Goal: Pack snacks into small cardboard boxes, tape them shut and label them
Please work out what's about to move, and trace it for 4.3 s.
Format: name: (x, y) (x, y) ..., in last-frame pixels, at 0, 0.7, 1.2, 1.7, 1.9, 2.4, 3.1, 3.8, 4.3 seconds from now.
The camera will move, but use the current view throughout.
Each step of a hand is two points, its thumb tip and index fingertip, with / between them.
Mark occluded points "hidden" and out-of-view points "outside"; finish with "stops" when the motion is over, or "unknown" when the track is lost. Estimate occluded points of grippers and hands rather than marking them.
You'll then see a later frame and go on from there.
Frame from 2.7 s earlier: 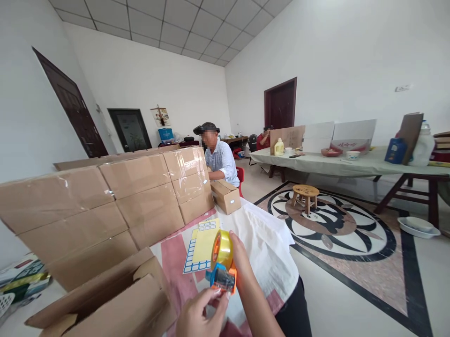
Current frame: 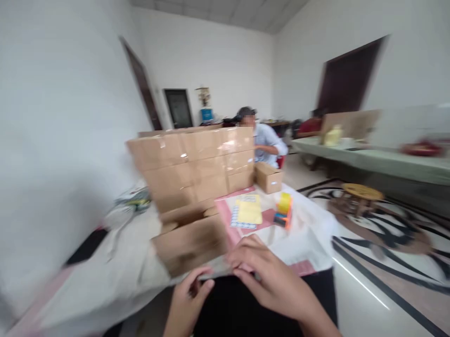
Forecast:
strip of clear tape: (219, 271) (214, 246) (204, 260) (234, 254) (246, 220) (224, 210) (185, 204) (192, 220) (185, 222)
left hand: (212, 278)/(211, 270) (203, 268)/(210, 272) (202, 266)/(211, 260) (210, 266)/(212, 267) (187, 232)/(180, 220) unknown
right hand: (238, 272)/(226, 270) (224, 225)/(215, 223) (205, 252)/(202, 244) (249, 250)/(247, 259) (256, 227)/(250, 234) (231, 217)/(227, 220) (197, 200)/(197, 205) (187, 216)/(193, 217) (185, 222)/(189, 224)

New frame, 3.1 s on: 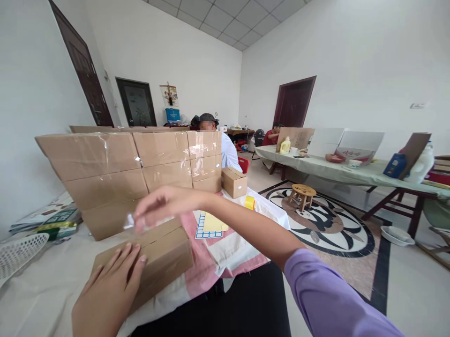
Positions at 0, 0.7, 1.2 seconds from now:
strip of clear tape: (129, 222) (142, 240) (132, 243)
left hand: (125, 276)/(142, 256) (132, 259)/(135, 245) (136, 265)/(143, 245)
right hand: (147, 216)/(147, 221) (136, 236)/(143, 236) (132, 243)/(138, 245)

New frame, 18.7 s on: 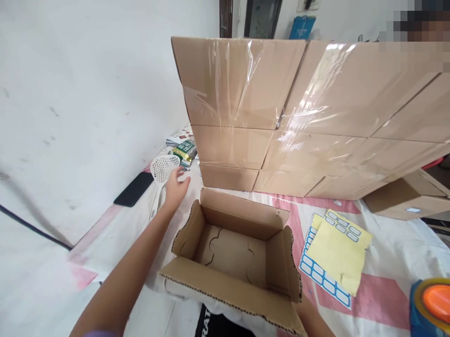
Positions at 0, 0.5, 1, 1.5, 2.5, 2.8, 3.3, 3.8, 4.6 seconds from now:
small cardboard box: hidden hidden hidden (225, 274) (232, 265) (241, 255) (245, 271) (248, 271) (257, 274)
green and white snack carton: hidden hidden (93, 164) (239, 263) (240, 269) hidden hidden hidden hidden

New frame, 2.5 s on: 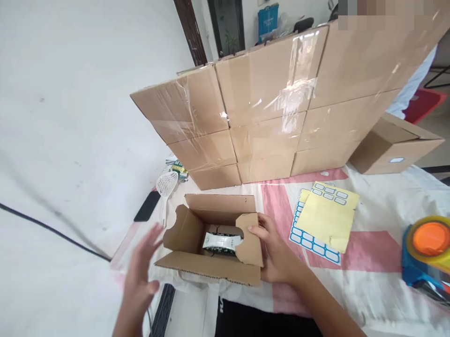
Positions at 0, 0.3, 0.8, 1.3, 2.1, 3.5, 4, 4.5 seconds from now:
small cardboard box: (214, 242) (221, 233) (221, 242) (224, 242) (230, 242) stops
left hand: (153, 281)/(151, 239) (187, 232)/(186, 226) (193, 239)/(188, 232) (221, 252)/(216, 234) (221, 241)/(223, 236) (220, 240)/(218, 247) (220, 241)/(222, 231) (245, 239)/(241, 213)
right hand: (245, 269)/(246, 229) (247, 270)/(248, 222) (250, 247)/(243, 235) (253, 239)/(243, 230) (252, 239)/(243, 230) (255, 238)/(243, 229) (255, 238)/(242, 230) (262, 239)/(255, 236)

